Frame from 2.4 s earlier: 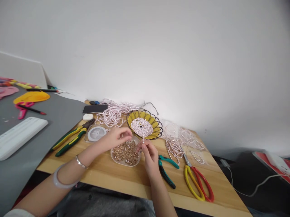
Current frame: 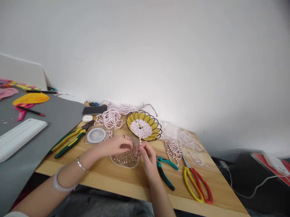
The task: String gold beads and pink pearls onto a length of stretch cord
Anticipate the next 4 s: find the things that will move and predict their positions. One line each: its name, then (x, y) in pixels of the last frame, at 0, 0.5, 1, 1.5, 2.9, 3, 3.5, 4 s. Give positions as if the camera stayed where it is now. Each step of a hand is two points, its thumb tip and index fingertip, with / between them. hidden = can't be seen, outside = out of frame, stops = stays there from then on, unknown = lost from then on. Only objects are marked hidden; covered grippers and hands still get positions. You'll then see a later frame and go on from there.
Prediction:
cord strung with pink pearls and gold beads: (140, 142) (141, 141) (141, 142) (140, 148) (137, 152) stops
left hand: (130, 150)/(132, 153) (127, 159)/(128, 161) (132, 146)/(129, 151) (130, 139)/(127, 138) (131, 139)/(132, 139) stops
right hand: (140, 145)/(138, 154) (141, 145)/(139, 154) (141, 146)/(138, 154) (142, 154)/(140, 162) (139, 157)/(138, 165) stops

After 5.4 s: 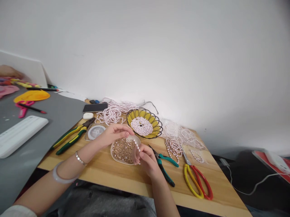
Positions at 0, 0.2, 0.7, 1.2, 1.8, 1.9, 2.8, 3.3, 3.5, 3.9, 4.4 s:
cord strung with pink pearls and gold beads: (138, 146) (138, 146) (138, 146) (138, 146) (137, 144) (137, 144) (134, 144) (135, 144) (135, 143) (135, 141) (135, 139)
right hand: (139, 152)/(139, 160) (139, 152)/(139, 160) (139, 152)/(139, 160) (140, 152)/(139, 160) (140, 150)/(140, 158) (139, 150)/(139, 158) (134, 147)/(135, 157) (135, 147)/(135, 156) (135, 147)/(135, 156) (137, 144)/(136, 153) (137, 143)/(134, 148)

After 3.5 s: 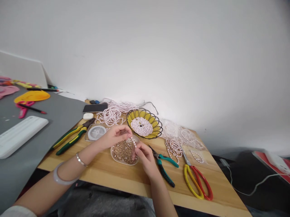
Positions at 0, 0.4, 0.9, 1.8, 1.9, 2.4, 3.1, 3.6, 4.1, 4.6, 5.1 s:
cord strung with pink pearls and gold beads: (135, 143) (135, 142) (135, 139) (133, 145) (132, 148) (132, 149) (136, 147) stops
black smartphone: (95, 108) (95, 108) (95, 108) (95, 108) (95, 108) (95, 108) (95, 108) (98, 107) (95, 102) (87, 98) (82, 99)
left hand: (132, 136)/(131, 137) (132, 134)/(129, 136) (131, 132)/(131, 133) (133, 138)/(133, 139) (134, 141)/(134, 143) (134, 141)/(135, 140) (129, 135)/(129, 136) (98, 111)/(99, 106) (98, 105)/(97, 102) (89, 106)/(86, 99) (86, 105)/(77, 102)
right hand: (135, 147)/(135, 156) (137, 145)/(136, 154) (137, 143)/(134, 148) (132, 147)/(130, 144) (131, 147)/(129, 145) (132, 146)/(131, 149) (139, 143)/(136, 145) stops

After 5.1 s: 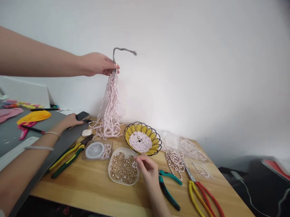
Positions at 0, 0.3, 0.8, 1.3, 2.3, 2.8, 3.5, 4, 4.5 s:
cord strung with pink pearls and gold beads: (134, 163) (135, 163) (135, 163) (136, 163) (128, 163) (136, 161) stops
black smartphone: (82, 116) (89, 118) (98, 120) (99, 120) (94, 123) stops
left hand: (86, 122)/(77, 119) (91, 124)/(85, 118) (100, 128)/(99, 118) (104, 135)/(104, 128) (131, 151)/(129, 153) (125, 167)/(129, 167) (125, 166)/(133, 164) (127, 167)/(129, 169) (127, 166)/(128, 168)
right hand: (137, 159)/(133, 161) (137, 159)/(133, 161) (138, 158)/(135, 160) (138, 157)/(136, 160) (126, 159)/(128, 164) (136, 154)/(135, 159) (139, 152)/(138, 157) stops

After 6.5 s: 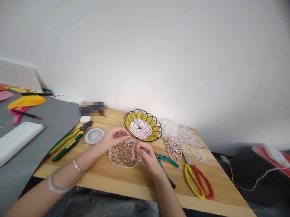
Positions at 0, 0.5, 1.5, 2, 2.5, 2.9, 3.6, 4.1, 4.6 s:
cord strung with pink pearls and gold beads: (140, 157) (141, 160) (141, 160) (141, 160) (140, 159) (135, 157) (140, 148) (140, 147) (139, 150)
left hand: (130, 138)/(129, 137) (130, 137)/(129, 136) (130, 137)/(128, 136) (130, 138)/(128, 136) (130, 140)/(129, 139) (130, 143)/(134, 137) (125, 147)/(126, 148) (124, 144)/(126, 145) (129, 146)/(130, 144)
right hand: (135, 148)/(137, 158) (135, 150)/(141, 160) (135, 151)/(140, 161) (135, 151)/(140, 161) (134, 149)/(138, 160) (132, 147)/(134, 158) (142, 141)/(140, 148) (141, 142)/(139, 149) (139, 143)/(139, 151)

